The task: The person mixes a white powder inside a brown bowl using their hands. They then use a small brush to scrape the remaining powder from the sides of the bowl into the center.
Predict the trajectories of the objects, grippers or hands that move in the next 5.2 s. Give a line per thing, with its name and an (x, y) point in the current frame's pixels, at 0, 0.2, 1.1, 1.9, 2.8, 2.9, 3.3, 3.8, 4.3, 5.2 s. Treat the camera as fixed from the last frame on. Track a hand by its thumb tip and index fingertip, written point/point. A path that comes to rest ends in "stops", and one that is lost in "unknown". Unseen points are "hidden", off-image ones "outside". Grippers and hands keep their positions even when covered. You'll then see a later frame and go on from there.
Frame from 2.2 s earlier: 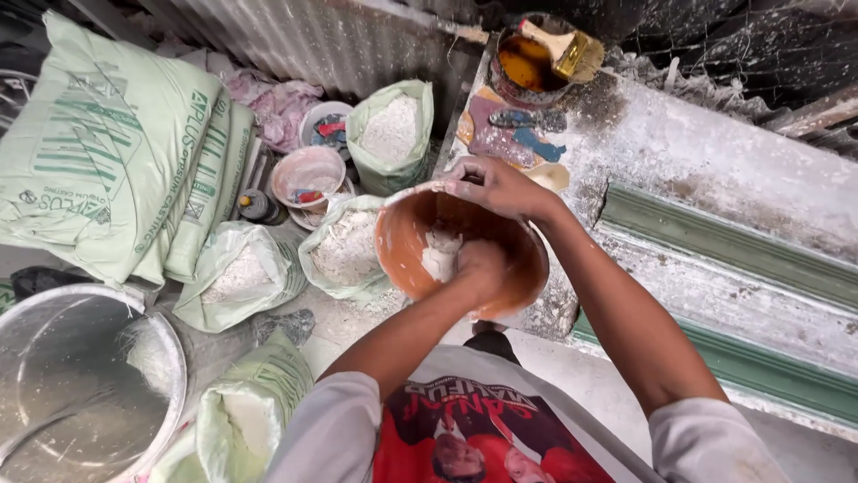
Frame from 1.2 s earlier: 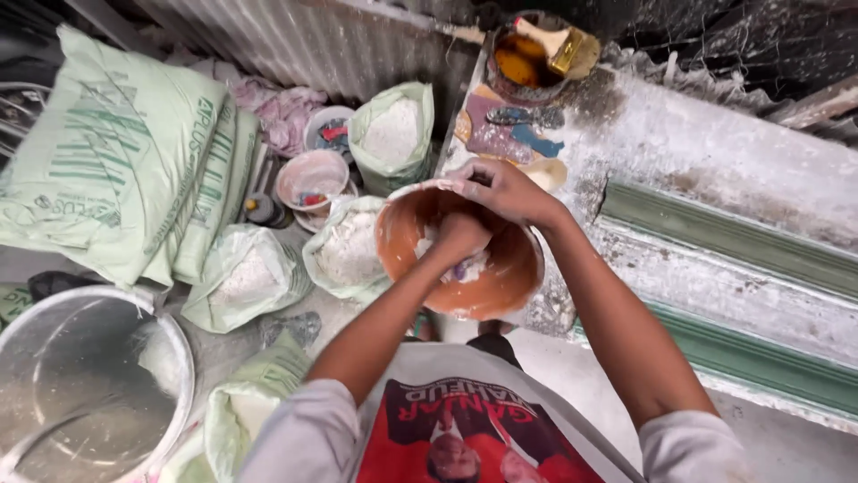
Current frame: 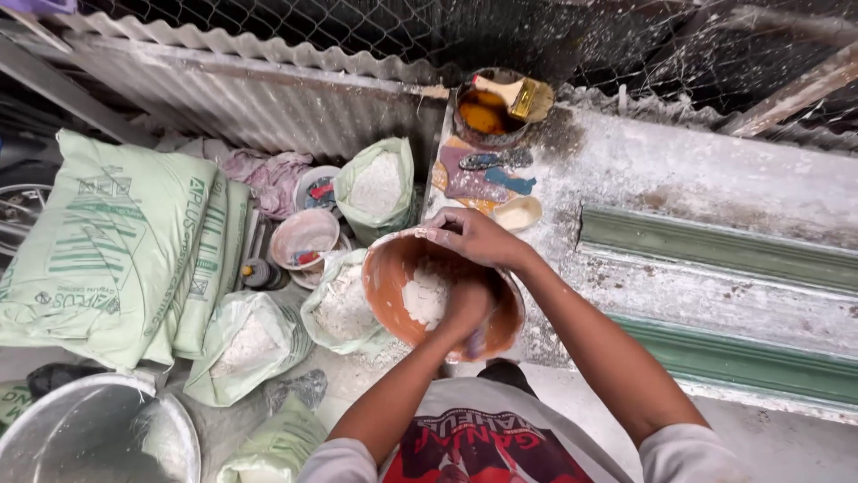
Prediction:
brown plastic bowl: (442, 294) (445, 294) (446, 284) (445, 280) (458, 277) (457, 277) (466, 274) (468, 286) (471, 273) (474, 278)
putty knife with purple and yellow handle: (476, 339) (474, 325) (389, 291) (376, 276) (451, 250) (447, 248) (427, 239) (442, 217) (437, 224) (427, 237)
left hand: (481, 299)/(476, 304) (467, 301)/(464, 305) (443, 280)/(448, 272) (434, 249)/(429, 249) (432, 260)/(450, 242) (418, 264)/(429, 242) (405, 260)/(404, 256) (401, 230)/(410, 219) (387, 218)/(392, 211) (402, 247)/(407, 239)
right hand: (430, 237)/(431, 237) (432, 233)/(432, 235) (466, 222)/(463, 223) (476, 217)/(476, 212) (500, 231)/(494, 229) (503, 231)/(496, 230) (525, 235)/(516, 231) (526, 246)/(524, 228) (526, 225)/(511, 213) (533, 219)/(515, 211)

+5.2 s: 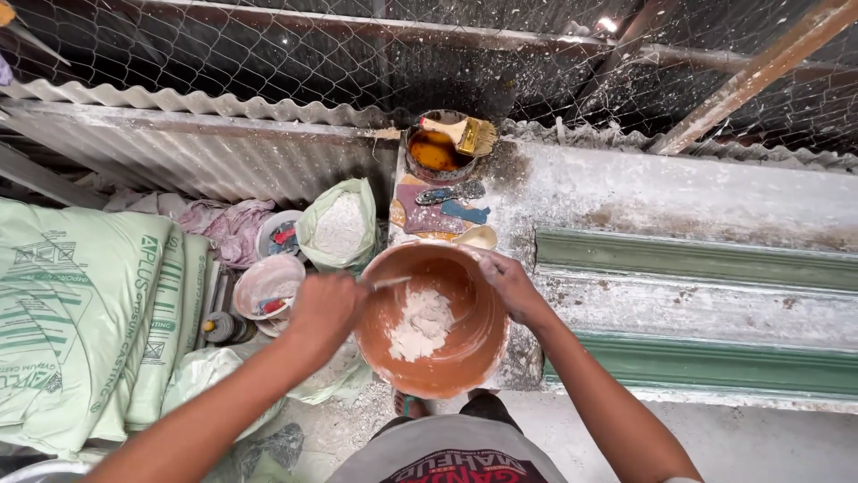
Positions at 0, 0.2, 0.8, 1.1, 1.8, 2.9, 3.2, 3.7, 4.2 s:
brown plastic bowl: (432, 318) (428, 287) (417, 326) (416, 326) (415, 326) (386, 316) (380, 319) (384, 320) (388, 312)
putty knife with purple and yellow handle: (381, 284) (430, 286) (443, 329) (420, 346) (473, 350) hidden hidden (426, 339) (421, 354)
left hand: (357, 297)/(361, 288) (400, 324)/(401, 303) (447, 299)/(446, 307) (435, 310)/(433, 315) (464, 314)/(463, 328) (424, 326)/(419, 332) (404, 329)/(402, 331) (411, 329)/(410, 331) (415, 365)/(410, 366)
right hand: (480, 257)/(465, 250) (502, 272)/(495, 254) (446, 277)/(434, 263) (441, 274)/(420, 267) (447, 279)/(429, 268) (388, 260)/(388, 252) (375, 265)/(373, 256) (379, 265)/(379, 256) (396, 250)/(396, 249)

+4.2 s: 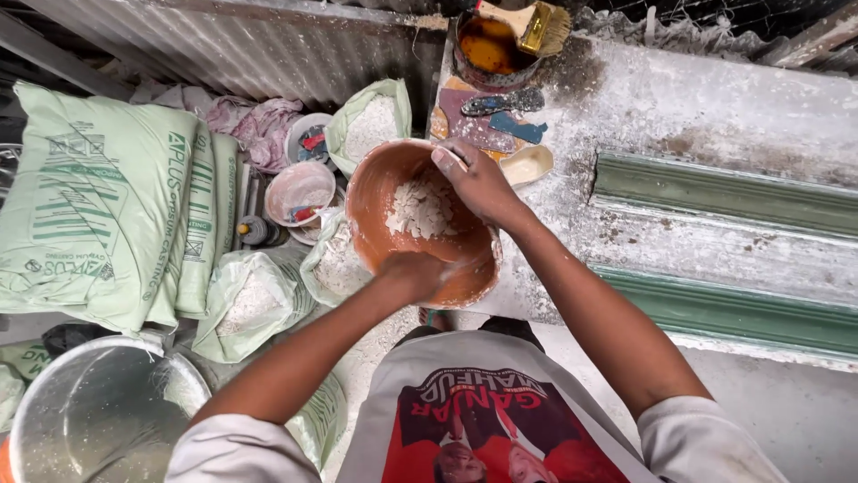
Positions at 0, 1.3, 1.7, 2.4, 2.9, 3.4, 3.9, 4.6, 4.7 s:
brown plastic bowl: (422, 224) (511, 263) (547, 250) (352, 304) (318, 238) (331, 225) (339, 223) (397, 246) (415, 222)
putty knife with purple and yellow handle: (453, 270) (365, 211) (464, 169) stops
left hand: (447, 281)/(441, 280) (357, 198)/(350, 187) (456, 195)/(461, 175) (287, 347)/(321, 340) (259, 312)/(259, 292) (358, 260)/(312, 232) (339, 268)/(282, 237) (273, 253)/(295, 234) (307, 252)/(333, 228)
right hand: (436, 154)/(435, 153) (575, 285)/(581, 251) (614, 274)/(622, 242) (422, 229)/(415, 257) (399, 218)/(377, 221) (414, 210)/(390, 214) (429, 196)/(406, 202) (497, 173)/(483, 180) (499, 190)/(499, 169)

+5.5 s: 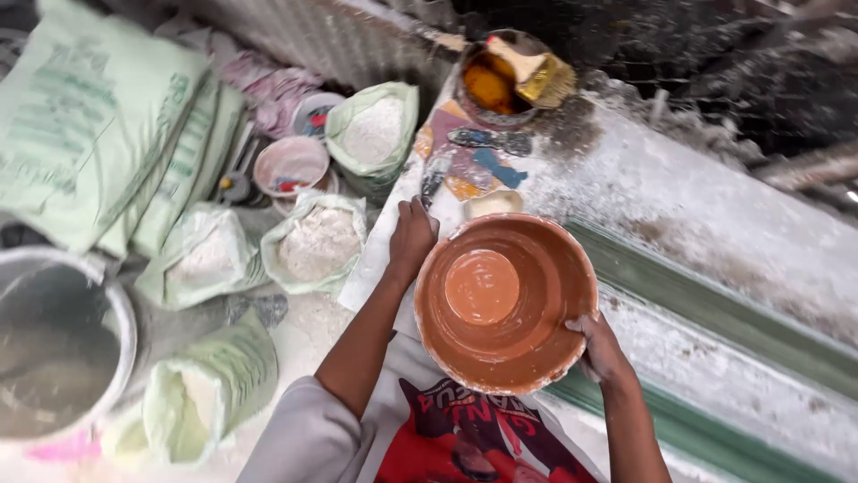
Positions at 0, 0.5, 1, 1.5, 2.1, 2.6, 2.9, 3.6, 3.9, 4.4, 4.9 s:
brown plastic bowl: (505, 303) (490, 302) (490, 293) (491, 301) (487, 305) (482, 306) (452, 301) (395, 277) (389, 273) (265, 184) (240, 164)
putty knife with purple and yellow handle: (432, 185) (371, 235) (343, 223) (355, 250) (319, 279) (360, 235) (370, 203) (392, 271) (387, 266) hidden hidden
left hand: (429, 217)/(415, 197) (390, 259)/(376, 235) (349, 236)/(333, 219) (357, 267)/(365, 257) (324, 311)/(308, 309) (363, 235)/(355, 230) (358, 227)/(349, 206) (384, 279)/(377, 278) (381, 266)/(376, 267) (344, 254)/(339, 231) (314, 235)/(302, 210)
right hand: (569, 322)/(563, 295) (550, 297)/(538, 279) (550, 295)/(539, 278) (548, 290)/(538, 278) (548, 299)/(543, 285) (546, 301)/(538, 289) (518, 303)/(522, 265) (422, 238)/(394, 199) (415, 235)/(391, 195) (321, 272)/(281, 287) (271, 265)/(239, 281)

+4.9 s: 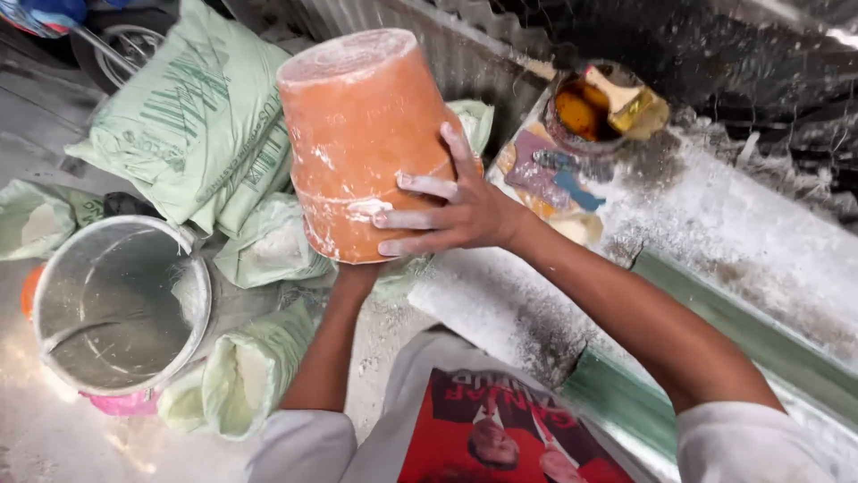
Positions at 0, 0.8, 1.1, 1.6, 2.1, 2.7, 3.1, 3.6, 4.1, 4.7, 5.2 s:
brown plastic bowl: (371, 145) (842, 233) (663, 356) (614, 348) (579, 332) (559, 325) (562, 319) (557, 311) (538, 289) (527, 268) (512, 261)
putty knife with purple and yellow handle: hidden (569, 190) (579, 206) stops
wide paintbrush with wooden handle: (627, 102) (627, 102) (627, 102) (627, 102) (656, 137) (651, 98) (662, 103) (662, 90) (518, 143) (522, 271) (511, 293)
cream plastic scoop: (578, 227) (578, 227) (578, 227) (667, 223) (660, 219) stops
left hand: (406, 223)/(398, 199) (529, 196)/(537, 185) (590, 192)/(588, 175) (647, 220)/(642, 210) (639, 122)/(618, 120) (655, 96)/(636, 98) (654, 119)/(642, 117) (643, 123)/(659, 96) (509, 130)/(523, 102) (510, 266)/(506, 266) (517, 295)/(514, 270)
right hand: (404, 235)/(383, 243) (854, 337)/outside (720, 417)/(757, 385) (679, 396)/(701, 362) (647, 376)/(667, 346) (630, 356)/(647, 339) (635, 349)/(648, 332) (633, 337)/(635, 325) (606, 334)/(611, 310) (570, 332)/(601, 281) (543, 340)/(571, 289)

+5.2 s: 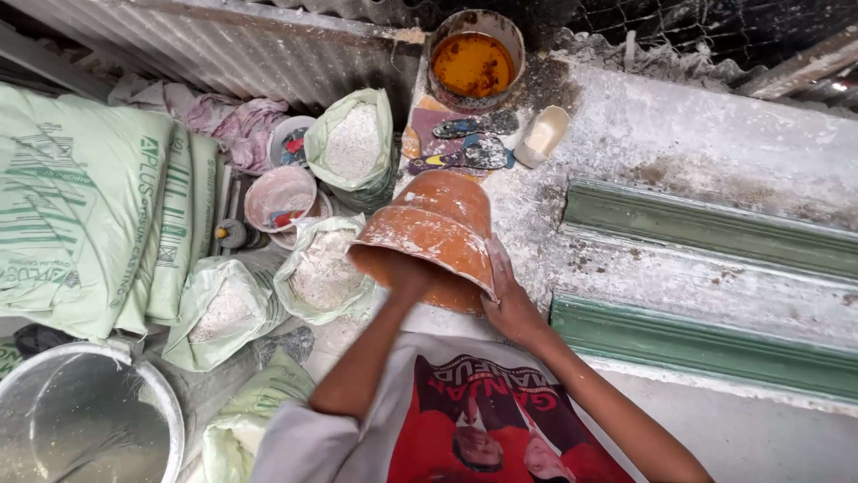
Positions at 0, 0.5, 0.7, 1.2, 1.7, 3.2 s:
brown plastic bowl: (429, 239) (432, 244) (436, 239) (456, 240) (445, 243) (452, 259)
wide paintbrush with wooden handle: (446, 266) (440, 299) (396, 276) (453, 265) (423, 281) (485, 245)
left hand: (456, 263)/(445, 240) (458, 293)/(452, 280) (406, 275)/(399, 261) (448, 271)/(440, 262) (419, 272)/(424, 256) (467, 229)/(462, 232)
right hand: (487, 299)/(492, 242) (482, 297)/(500, 248) (489, 299)/(513, 251) (518, 297)/(525, 224) (494, 310)/(517, 256) (473, 211)/(451, 195)

